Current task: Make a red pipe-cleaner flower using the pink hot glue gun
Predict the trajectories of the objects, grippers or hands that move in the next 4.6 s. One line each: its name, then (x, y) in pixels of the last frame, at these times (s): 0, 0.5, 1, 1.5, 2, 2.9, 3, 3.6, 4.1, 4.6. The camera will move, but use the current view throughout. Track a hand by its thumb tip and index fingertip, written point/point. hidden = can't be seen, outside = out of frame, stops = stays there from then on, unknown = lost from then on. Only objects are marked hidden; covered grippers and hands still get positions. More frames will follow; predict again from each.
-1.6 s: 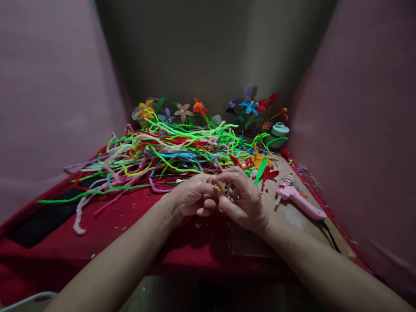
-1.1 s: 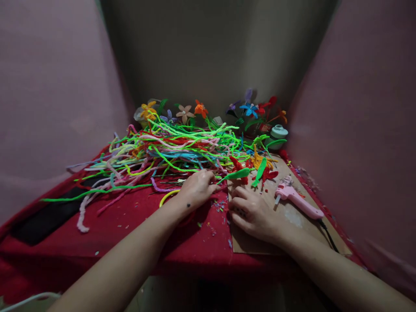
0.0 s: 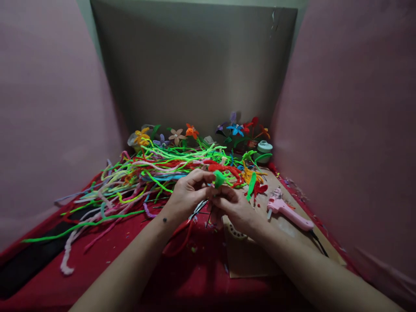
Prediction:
red pipe-cleaner flower with green leaf: (218, 172) (218, 178) (218, 176) (217, 176) (234, 165) (228, 173) (227, 173) (232, 171) (235, 168) (228, 167)
left hand: (217, 190)/(217, 184) (222, 195)/(225, 188) (217, 194)/(226, 188) (220, 202)/(232, 198) (198, 190)/(198, 177) (217, 197)/(221, 210) (216, 196)/(221, 208) (221, 203)/(228, 204) (223, 204)/(220, 200) (226, 202)/(225, 203)
right hand: (211, 198)/(211, 200) (213, 200)/(208, 201) (213, 203)/(207, 202) (212, 204)/(206, 201) (224, 184)/(225, 190) (221, 190)/(220, 194) (221, 190)/(220, 193) (222, 189)/(222, 190) (224, 186)/(224, 192) (222, 190)/(221, 192)

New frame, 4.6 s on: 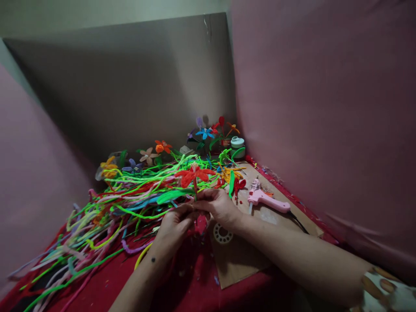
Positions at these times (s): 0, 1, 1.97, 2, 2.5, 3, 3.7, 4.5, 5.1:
red pipe-cleaner flower with green leaf: (194, 179) (228, 143) (229, 152) stops
red pipe-cleaner petal: hidden hidden (239, 186) (239, 186) (234, 177) (214, 181) (196, 208) stops
left hand: (202, 214)/(203, 215) (190, 195)/(187, 204) (185, 205)/(185, 211) (185, 206)/(185, 211) (186, 208)/(187, 213) (184, 203)/(187, 203) (200, 213)/(198, 220) (200, 211)/(197, 215) (199, 211)/(195, 216)
right hand: (192, 204)/(194, 205) (233, 165)/(235, 165) (241, 177)/(237, 176) (242, 175)/(236, 174) (236, 173)/(236, 174) (218, 175)/(218, 171) (192, 200)/(192, 205) (267, 201)/(261, 185) (267, 202)/(260, 185)

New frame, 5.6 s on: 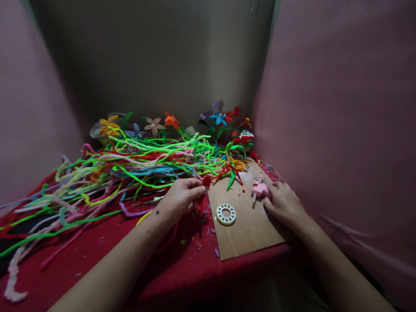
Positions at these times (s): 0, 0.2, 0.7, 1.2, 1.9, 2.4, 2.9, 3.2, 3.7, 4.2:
red pipe-cleaner petal: (206, 183) (210, 183) (219, 188) (229, 177) (214, 181) (214, 181) (191, 164) (182, 163) (189, 168) (189, 168)
red pipe-cleaner petal: (237, 175) (237, 175) (240, 164) (233, 181) (219, 200) (218, 203) (216, 197) stops
pink hot glue gun: (261, 188) (261, 188) (261, 188) (261, 188) (262, 189) (279, 175) (249, 169) (225, 164) (222, 171) (220, 170)
left hand: (211, 189)/(206, 193) (215, 190)/(210, 193) (224, 194)/(219, 194) (232, 188)/(231, 189) (225, 189)/(222, 191) (224, 188)/(222, 195) (196, 168)/(196, 174) (187, 166)/(185, 175) (193, 171)/(191, 180) (194, 171)/(191, 180)
right hand: (269, 195)/(265, 184) (252, 176)/(247, 172) (240, 168)/(239, 171) (232, 185)/(233, 176) (266, 193)/(262, 179) (273, 184)/(269, 179) unknown

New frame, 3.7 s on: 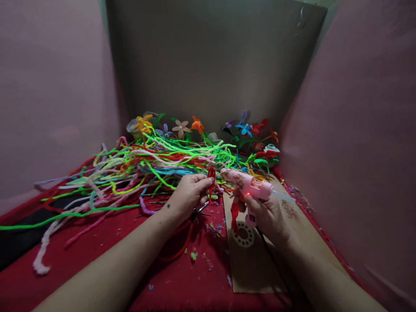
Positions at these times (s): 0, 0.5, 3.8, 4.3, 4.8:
right hand: (243, 195)/(238, 203) (241, 193)/(234, 184) (240, 196)/(233, 187) (240, 194)/(232, 185) (239, 196)/(231, 180)

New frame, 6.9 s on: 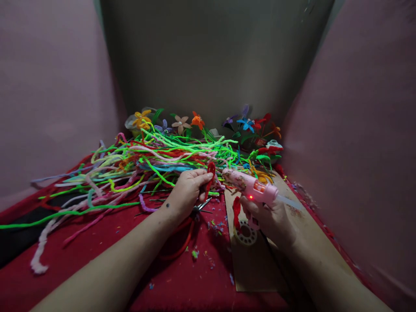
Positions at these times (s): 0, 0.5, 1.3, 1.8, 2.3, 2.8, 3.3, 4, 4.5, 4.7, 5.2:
pink hot glue gun: (254, 187) (254, 187) (252, 187) (252, 189) (253, 188) (252, 188) (252, 188) (252, 188) (253, 187) (253, 186) (258, 171)

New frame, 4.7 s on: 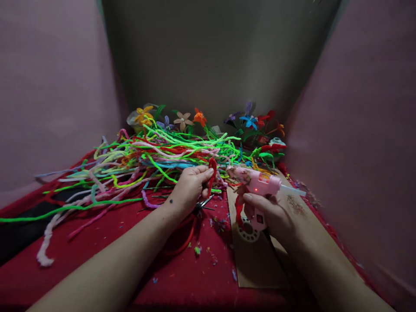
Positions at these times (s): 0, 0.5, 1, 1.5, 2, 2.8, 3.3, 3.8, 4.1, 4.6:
pink hot glue gun: (257, 183) (262, 168) (253, 182) (254, 184) (254, 184) (254, 185) (254, 186) (253, 187) (254, 186) (252, 189)
right hand: (245, 193)/(240, 185) (249, 174)/(245, 177) (245, 192)/(239, 197) (241, 196)/(234, 183) (242, 193)/(235, 187) (242, 195)/(234, 185) (241, 196)/(232, 186) (242, 198)/(232, 192) (244, 197)/(234, 194) (239, 199)/(228, 185)

